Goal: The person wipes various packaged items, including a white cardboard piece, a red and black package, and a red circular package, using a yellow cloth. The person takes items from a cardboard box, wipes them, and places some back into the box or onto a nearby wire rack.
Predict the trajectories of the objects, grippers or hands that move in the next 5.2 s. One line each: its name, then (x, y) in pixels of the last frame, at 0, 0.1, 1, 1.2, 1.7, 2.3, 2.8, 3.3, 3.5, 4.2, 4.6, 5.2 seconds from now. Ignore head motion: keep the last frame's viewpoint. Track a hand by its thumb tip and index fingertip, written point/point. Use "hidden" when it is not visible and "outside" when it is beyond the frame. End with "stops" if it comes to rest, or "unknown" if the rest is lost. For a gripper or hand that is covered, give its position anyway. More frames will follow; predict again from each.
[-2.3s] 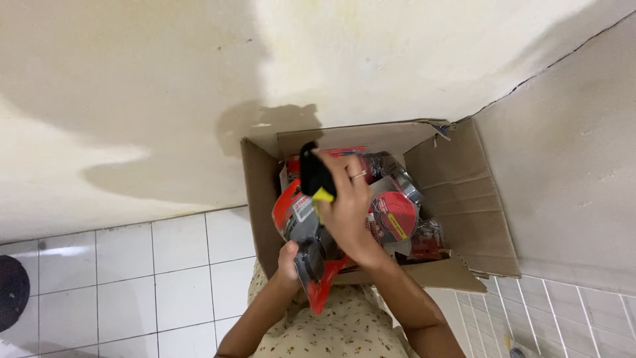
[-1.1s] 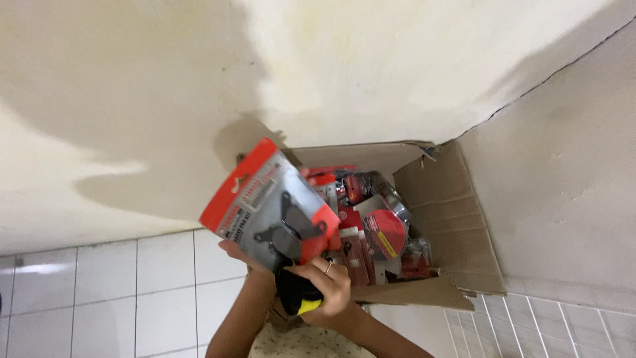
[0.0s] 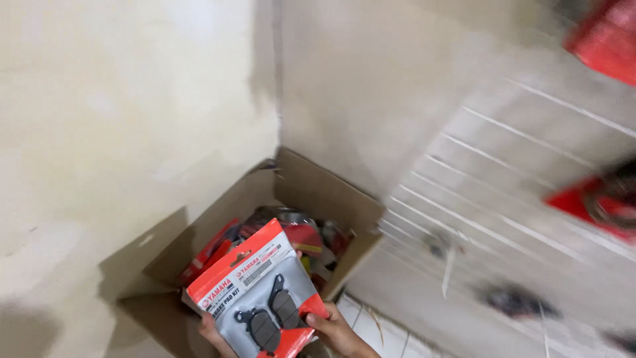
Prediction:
red and grey brake pad package: (260, 296) (270, 308) outside outside outside outside outside outside outside hidden hidden hidden
yellow cloth with black trim: (304, 265) (304, 265) (304, 265) (304, 265) (304, 265) (304, 265) (304, 265) (304, 265) (304, 265) (304, 265) (284, 274) (269, 275)
left hand: (203, 320)/(221, 289) (214, 310)/(230, 286) outside/(518, 243) outside (632, 180)/outside outside outside (628, 102)/outside (571, 123)/(613, 47) (205, 298)/(212, 285) (212, 309)/(215, 298) (238, 290)/(231, 282)
right hand: (311, 316)/(298, 313) (320, 333)/(309, 331) outside outside outside unknown

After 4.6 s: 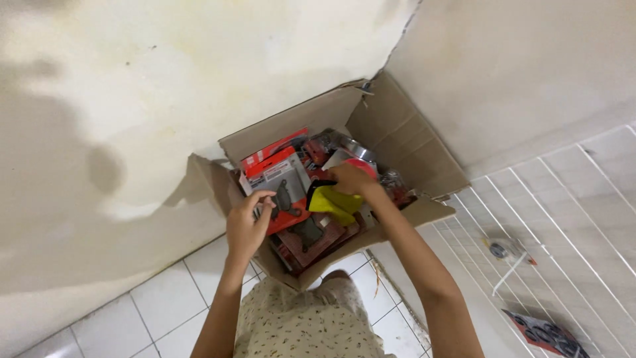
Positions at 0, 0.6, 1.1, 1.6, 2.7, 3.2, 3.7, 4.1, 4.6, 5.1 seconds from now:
yellow cloth with black trim: (333, 201) (324, 182) (301, 171) (307, 176) (346, 168) (340, 170) (316, 173) (316, 172) (326, 174) (324, 185)
left hand: (269, 202)/(273, 194) (300, 197)/(295, 187) (304, 191)/(292, 180) (314, 194)/(298, 185) (269, 200)/(262, 206) (263, 204)/(252, 205) (309, 201)/(302, 193) (318, 204)/(305, 189) (305, 212)/(312, 193) (300, 206)/(304, 192)
right hand: (333, 190)/(331, 178) (322, 197)/(331, 183) (316, 187)/(314, 185) (321, 180)/(319, 183) (418, 157)/(418, 162) (412, 150)/(411, 157) (335, 193)/(335, 187) (323, 210)/(316, 202) (340, 200)/(337, 185) (343, 214)/(330, 198)

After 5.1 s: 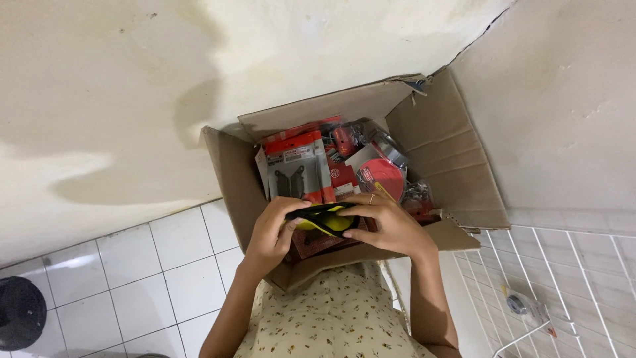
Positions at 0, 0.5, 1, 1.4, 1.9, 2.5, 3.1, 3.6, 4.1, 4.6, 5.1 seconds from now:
yellow cloth with black trim: (324, 219) (315, 215) (310, 216) (312, 225) (347, 227) (318, 217) (307, 199) (299, 202) (302, 206) (298, 211) (326, 210)
left hand: (300, 217)/(307, 205) (300, 215)/(301, 202) (295, 216)/(294, 203) (286, 208)/(283, 198) (306, 232)/(299, 208) (280, 201)/(278, 195) (298, 211)/(278, 190) (287, 214)/(278, 193) (285, 216)/(284, 190) (272, 204)/(279, 193) (305, 231)/(303, 205)
right hand: (346, 237)/(337, 214) (343, 234)/(337, 217) (354, 214)/(349, 207) (355, 216)/(352, 206) (378, 188)/(369, 182) (347, 227)/(362, 166) (338, 223)/(336, 181) (314, 238)/(294, 225) (307, 251)/(284, 232) (312, 227)/(325, 189) (350, 199)/(348, 178)

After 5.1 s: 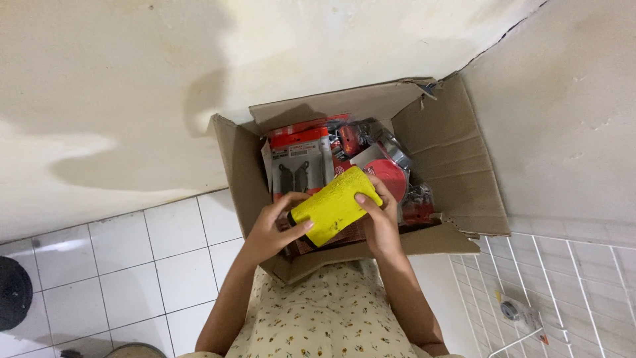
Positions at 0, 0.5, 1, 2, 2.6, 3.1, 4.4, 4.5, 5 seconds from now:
yellow cloth with black trim: (334, 206) (341, 193) (389, 174) (391, 211) (354, 215) (352, 143) (293, 159) (300, 163) (289, 206)
round red and black package: (387, 179) (387, 179) (387, 179) hidden (301, 226) (283, 183) (300, 197) (301, 198) (298, 181)
left hand: (312, 225)/(311, 199) (319, 217)/(316, 202) (275, 187)/(282, 184) (276, 184)/(283, 183) (252, 187)/(300, 168) (239, 168)/(269, 153) (265, 175)/(297, 167) (263, 175)/(295, 167) (255, 175)/(284, 162)
right hand: (359, 197)/(358, 176) (366, 192)/(353, 179) (390, 171)/(386, 152) (387, 207)/(389, 193) (362, 217)/(351, 204) (353, 135)/(360, 111) (297, 181)/(289, 164) (293, 183)/(291, 160) (302, 216)/(294, 195)

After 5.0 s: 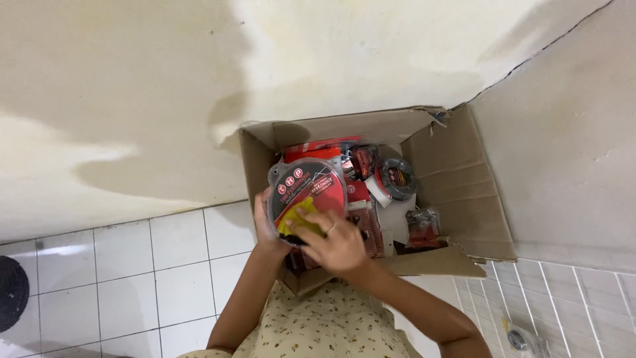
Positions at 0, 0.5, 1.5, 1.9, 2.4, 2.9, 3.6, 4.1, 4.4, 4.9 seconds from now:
yellow cloth with black trim: (296, 221) (291, 213) (321, 194) (289, 222) (292, 211) (323, 202) (299, 203) (283, 241) (334, 201) (329, 198)
round red and black package: (307, 197) (313, 196) (297, 200) (309, 196) (312, 203) (308, 208) (314, 208) (312, 205) (312, 212) (303, 207)
left hand: (266, 189)/(294, 179) (271, 191)/(300, 191) (263, 189)/(286, 175) (265, 194)/(290, 183) (273, 192)/(300, 189) (270, 190)/(300, 180) (277, 194)/(301, 188) (273, 191)/(303, 184) (280, 195)/(305, 191) (267, 192)/(291, 181)
right hand: (308, 231)/(303, 210) (292, 222)/(292, 202) (316, 204)/(320, 181) (300, 233)/(299, 207) (292, 216)/(294, 196) (316, 220)/(310, 207) (300, 214)/(300, 200) (301, 243)/(292, 226) (329, 215)/(324, 203) (328, 195)/(336, 170)

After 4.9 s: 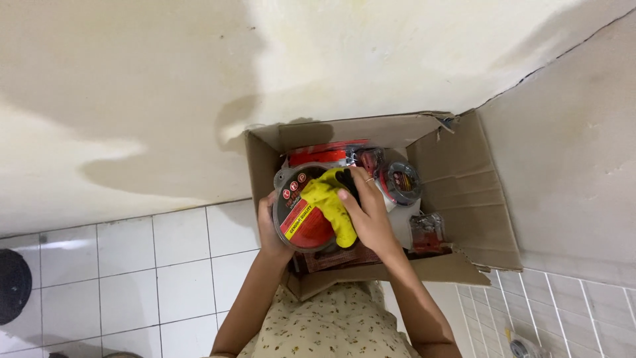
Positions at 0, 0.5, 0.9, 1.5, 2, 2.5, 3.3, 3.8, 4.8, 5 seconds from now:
yellow cloth with black trim: (333, 202) (290, 220) (281, 220) (330, 170) (331, 188) (337, 190) (318, 191) (314, 183) (320, 183) (279, 236)
round red and black package: (307, 210) (318, 202) (319, 204) (314, 217) (311, 210) (306, 204) (312, 212) (314, 216) (309, 214) (319, 202)
left hand: (271, 194)/(295, 184) (278, 195)/(301, 188) (274, 196)/(302, 188) (284, 198)/(310, 194) (278, 195)/(297, 188) (267, 194)/(290, 181) (279, 191)/(299, 183) (281, 194)/(299, 192) (276, 194)/(300, 187) (276, 196)/(299, 190)
right hand: (333, 199)/(341, 174) (305, 215)/(314, 194) (296, 211)/(305, 194) (316, 191)/(322, 173) (332, 198)/(339, 175) (330, 204)/(336, 188) (337, 206)/(309, 193) (296, 211)/(297, 214) (321, 199)/(322, 173) (286, 232)/(281, 216)

